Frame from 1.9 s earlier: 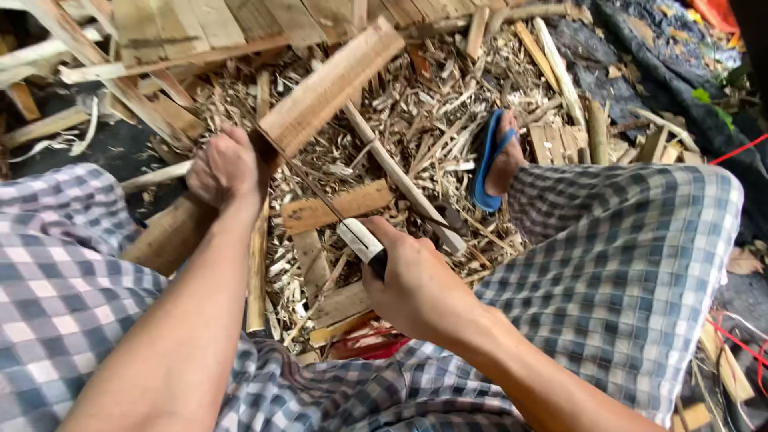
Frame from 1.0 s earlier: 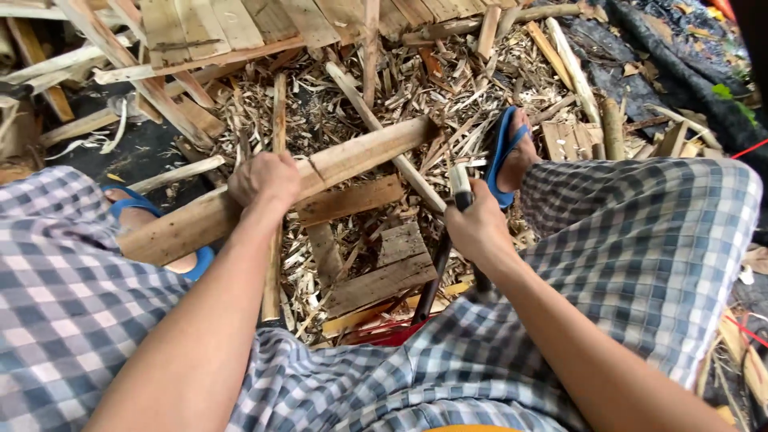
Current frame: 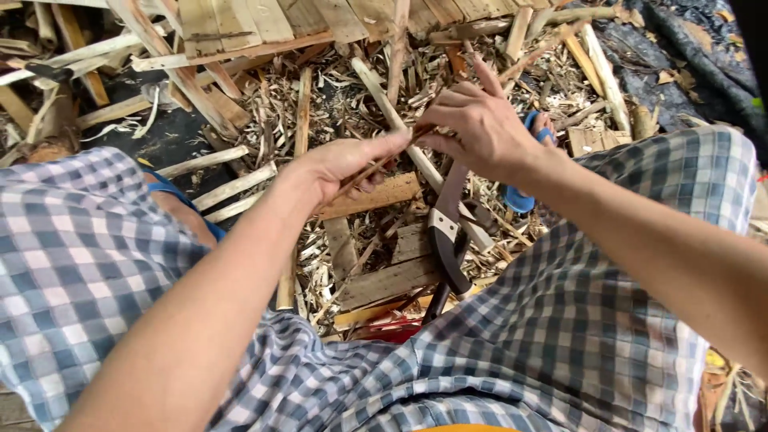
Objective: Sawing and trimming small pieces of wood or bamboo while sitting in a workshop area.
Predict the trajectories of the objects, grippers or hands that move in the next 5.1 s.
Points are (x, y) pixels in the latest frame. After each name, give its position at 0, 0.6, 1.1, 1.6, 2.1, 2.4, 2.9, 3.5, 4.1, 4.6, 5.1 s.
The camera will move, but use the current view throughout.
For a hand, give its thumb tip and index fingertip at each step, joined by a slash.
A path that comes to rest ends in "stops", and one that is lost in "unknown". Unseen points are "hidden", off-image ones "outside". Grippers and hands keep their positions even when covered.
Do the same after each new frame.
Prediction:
reddish wooden plank with nail holes: (414, 134) (387, 170) (382, 158) (386, 170) (447, 171) (443, 190) (423, 151) (412, 98) (392, 100) (364, 90) (374, 92)
reddish plank piece with cross grooves: hidden hidden hidden hidden (324, 186) (329, 173) (295, 94) (387, 60) (366, 60) (349, 60) (358, 66)
left hand: (408, 137)/(409, 158) (357, 191)/(356, 205) (363, 176)/(353, 198) (392, 155)/(350, 172) (326, 93)/(336, 118) (321, 91)/(329, 115) (214, 76)/(224, 72) (298, 64)/(332, 66) (276, 100)/(289, 113) (233, 73)/(240, 73) (256, 82)/(276, 76)
right hand: (417, 146)/(422, 127) (381, 167)/(392, 168) (372, 156)/(387, 149) (398, 154)/(400, 152) (471, 59)/(459, 86) (476, 88)/(464, 104) (506, 127)/(496, 121) (500, 92)/(492, 100) (498, 107)/(489, 102) (477, 83)/(471, 68) (490, 89)/(481, 71)

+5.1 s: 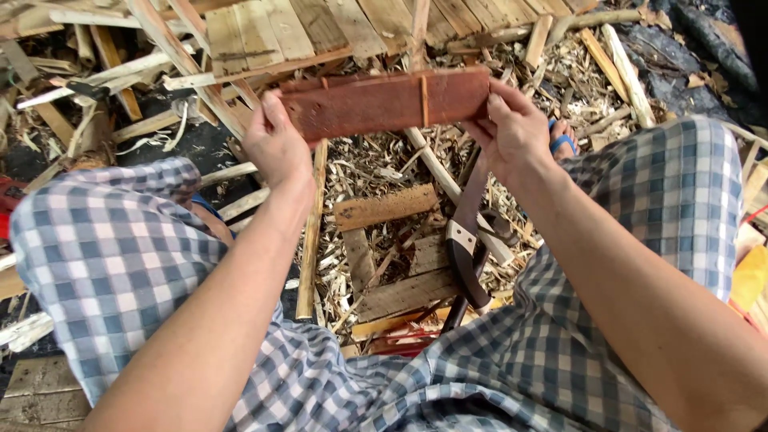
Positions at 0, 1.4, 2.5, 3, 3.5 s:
hand saw with black and white handle: (464, 222) (464, 222) (464, 222) (458, 217) (451, 209)
reddish wooden plank with nail holes: (382, 103) (391, 129) (311, 177) (307, 190) (310, 188)
left hand: (272, 97)/(291, 91) (303, 132)/(302, 102) (298, 144)/(280, 163) (291, 156)/(276, 171) (299, 156)/(284, 169)
right hand: (494, 97)/(485, 80) (481, 131)/(487, 119) (398, 209)/(397, 209) (441, 273)/(472, 251) (447, 282)/(462, 278)

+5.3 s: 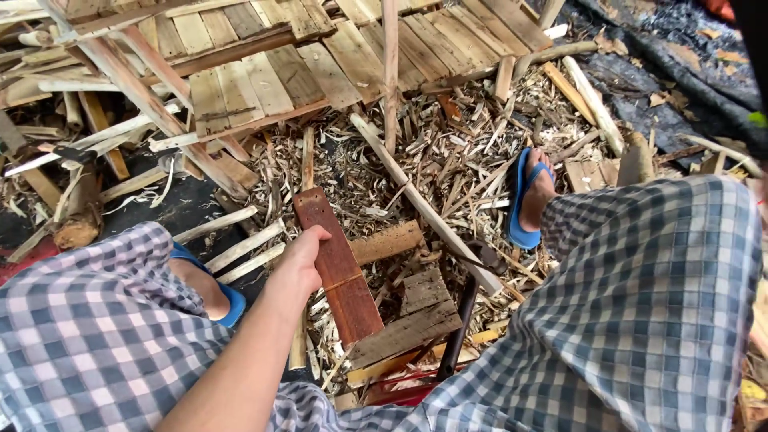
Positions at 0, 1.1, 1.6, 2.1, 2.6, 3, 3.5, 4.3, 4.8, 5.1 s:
reddish wooden plank with nail holes: (337, 266) (358, 263) (419, 221) (461, 209) (449, 213) (425, 214) (411, 238) (412, 261) (404, 267) (412, 264)
brown wooden stick: (307, 162) (307, 162) (307, 162) (288, 235) (286, 240) (287, 223) (302, 236) (314, 256) (306, 257) (289, 258)
pale peeled wooden stick: (422, 204) (422, 204) (422, 204) (422, 204) (375, 205) (335, 206) (338, 224) (375, 244) (358, 246) (370, 236)
left hand: (338, 234)/(324, 237) (355, 206)/(347, 222) (286, 284)/(285, 291) (304, 343)/(291, 347) (307, 345)/(293, 348) (306, 316)/(287, 326) (369, 283)/(360, 290) (362, 274)/(338, 274) (357, 270)/(352, 269) (335, 263)/(328, 265)

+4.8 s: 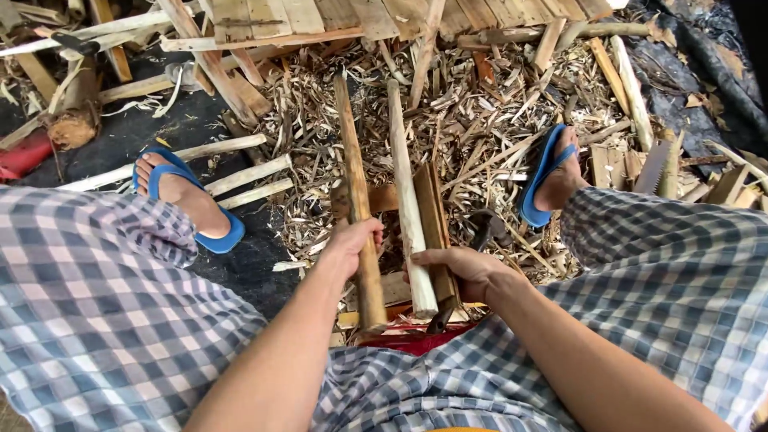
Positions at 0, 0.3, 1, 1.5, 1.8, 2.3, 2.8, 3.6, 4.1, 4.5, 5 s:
reddish wooden plank with nail holes: (437, 234) (439, 233) (424, 237) (431, 230) (437, 228) (440, 203) (372, 170) (408, 185) (426, 202) (400, 159) (379, 165)
brown wooden stick: (358, 202) (341, 199) (344, 194) (343, 195) (344, 196) (371, 203) stops
left hand: (381, 227)/(376, 225) (361, 215)/(351, 215) (389, 221)/(375, 228) (380, 225)/(374, 225) (378, 219)/(368, 222) (372, 205)/(351, 216) (389, 138)/(371, 146) (390, 134)/(361, 86) (383, 137)/(379, 92) (315, 121)/(303, 97) (304, 141)/(281, 136)
right hand: (409, 264)/(417, 265) (422, 266)/(430, 257) (413, 250)/(418, 255) (414, 254)/(424, 254) (422, 253)/(429, 251) (426, 235)/(436, 231) (392, 235)/(410, 174) (421, 247)/(408, 241) (446, 261)/(439, 261) (522, 93)/(455, 131) (491, 180)/(480, 166)

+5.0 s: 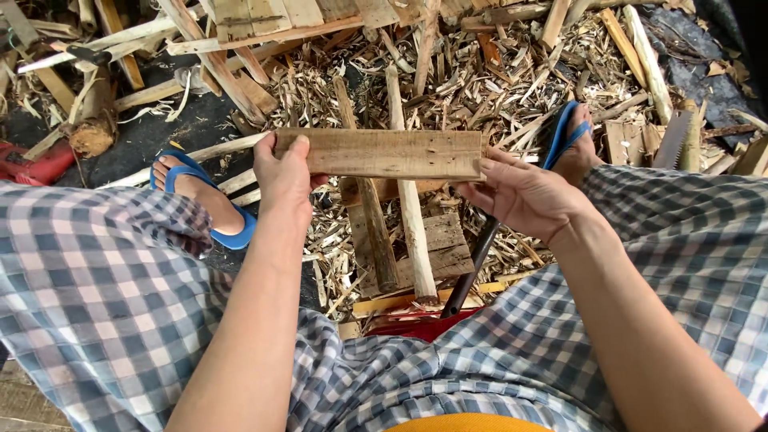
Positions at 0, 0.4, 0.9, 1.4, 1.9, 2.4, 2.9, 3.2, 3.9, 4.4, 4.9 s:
reddish wooden plank with nail holes: (378, 155) (382, 157) (391, 156) (389, 159) (396, 167) (398, 167) (399, 170) (403, 161) (394, 161) (399, 156) (398, 155)
left hand: (302, 136)/(281, 133) (306, 144)/(285, 140) (314, 138)/(291, 132) (317, 142)/(292, 135) (307, 160)/(297, 145) (315, 160)/(305, 148) (317, 165)/(308, 155) (315, 161)/(306, 150) (305, 163)/(296, 153) (308, 151)/(297, 138) (307, 147)/(295, 135)
right hand: (491, 162)/(481, 149) (484, 163)/(478, 144) (483, 169)/(491, 151) (481, 170)/(487, 155) (483, 178)/(488, 163) (484, 178)/(490, 168) (485, 178)/(490, 168) (491, 169)/(487, 155) (494, 165)/(488, 163) (495, 168)/(495, 156) (503, 162)/(479, 170)

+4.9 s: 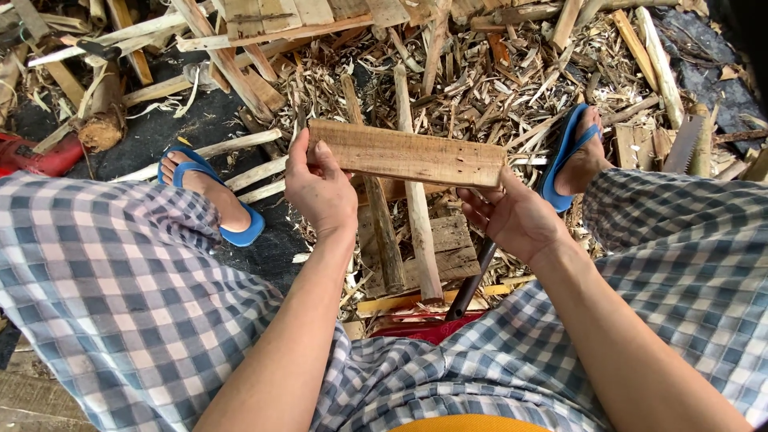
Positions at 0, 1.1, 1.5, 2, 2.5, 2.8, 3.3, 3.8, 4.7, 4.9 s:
reddish wooden plank with nail holes: (407, 155) (415, 154) (427, 147) (421, 158) (409, 164) (410, 164) (379, 114) (233, 164) (255, 166) (266, 170)
brown wooden stick: (373, 187) (373, 187) (373, 187) (373, 187) (373, 187) (373, 187) (373, 187) (373, 187) (478, 227) (579, 257)
pale peeled wooden stick: (415, 190) (415, 190) (415, 190) (415, 190) (415, 190) (415, 190) (415, 190) (415, 190) (481, 191) (497, 192)
left hand: (316, 145)/(305, 133) (352, 135)/(313, 113) (363, 132)/(350, 105) (347, 106)/(361, 107) (338, 107)/(348, 109) (342, 110)/(352, 102) (338, 110)/(353, 117) (227, 134)/(231, 163) (253, 142)/(253, 161) (267, 147)/(270, 154)
right hand: (513, 164)/(488, 171) (493, 188)/(489, 194) (507, 178)/(505, 181) (495, 188)/(492, 198) (481, 199)/(477, 208) (484, 198)/(481, 207) (465, 162)/(465, 170) (371, 229)/(411, 194) (527, 258)/(506, 239) (737, 361)/(647, 288)

